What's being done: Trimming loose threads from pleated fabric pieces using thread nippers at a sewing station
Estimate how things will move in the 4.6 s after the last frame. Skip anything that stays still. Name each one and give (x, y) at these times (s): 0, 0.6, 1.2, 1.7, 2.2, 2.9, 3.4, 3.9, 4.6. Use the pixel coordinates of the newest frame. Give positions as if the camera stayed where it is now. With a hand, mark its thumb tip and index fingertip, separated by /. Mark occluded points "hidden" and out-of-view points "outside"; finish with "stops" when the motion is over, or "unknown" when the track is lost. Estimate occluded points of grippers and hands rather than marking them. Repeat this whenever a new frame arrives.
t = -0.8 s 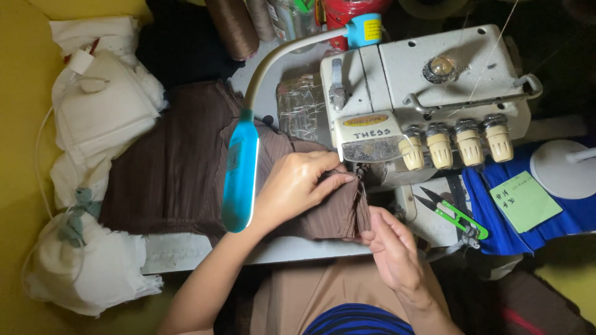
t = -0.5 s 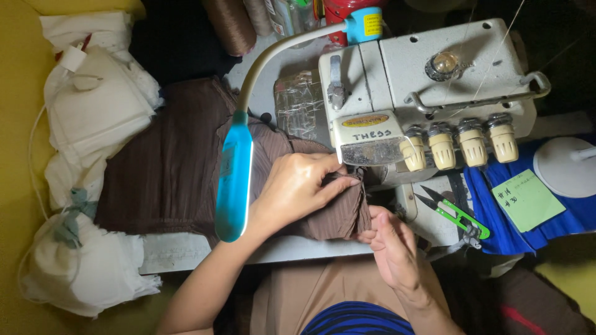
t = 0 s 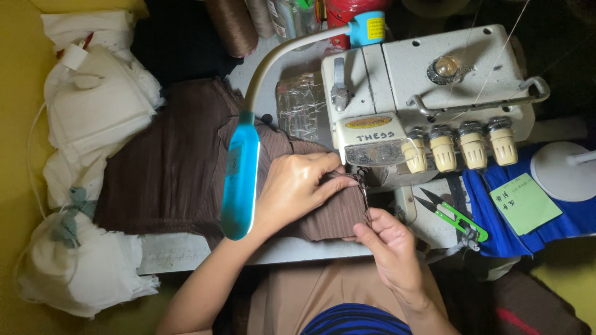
brown pleated fabric piece: (300, 191) (289, 189) (285, 180) (286, 178) (254, 170) (245, 179) (247, 180) (185, 145) (190, 199)
green thread nippers: (453, 215) (453, 215) (453, 215) (453, 215) (453, 215) (401, 228) (356, 222) (463, 216) (464, 213)
left hand: (351, 180)/(335, 175) (335, 172)/(318, 170) (355, 213)/(351, 181) (341, 201)/(337, 185) (330, 157)/(323, 122) (260, 137)/(260, 149) (259, 188)/(259, 176) (137, 144)/(142, 116) (273, 241)/(275, 217)
right hand: (358, 227)/(353, 213) (346, 230)/(354, 241) (355, 240)/(360, 254) (361, 225)/(355, 243) (392, 210)/(385, 218) (402, 248)/(409, 224) (364, 233)/(360, 222) (466, 228)/(474, 210) (354, 253)/(354, 245)

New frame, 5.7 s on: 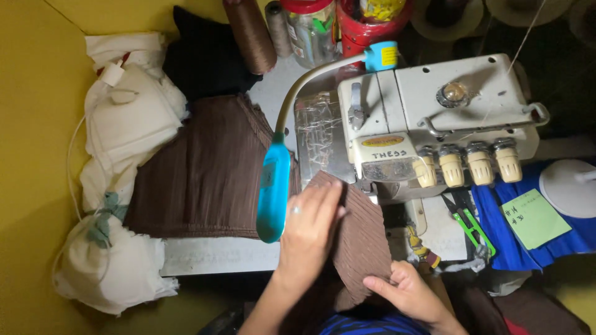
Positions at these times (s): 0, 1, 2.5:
brown pleated fabric piece: (349, 242) (339, 217) (345, 203)
left hand: (342, 209)/(337, 184) (347, 194)/(336, 155) (345, 229)/(335, 210)
right hand: (367, 282)/(358, 274) (367, 272)/(365, 279) (401, 287)/(399, 260)

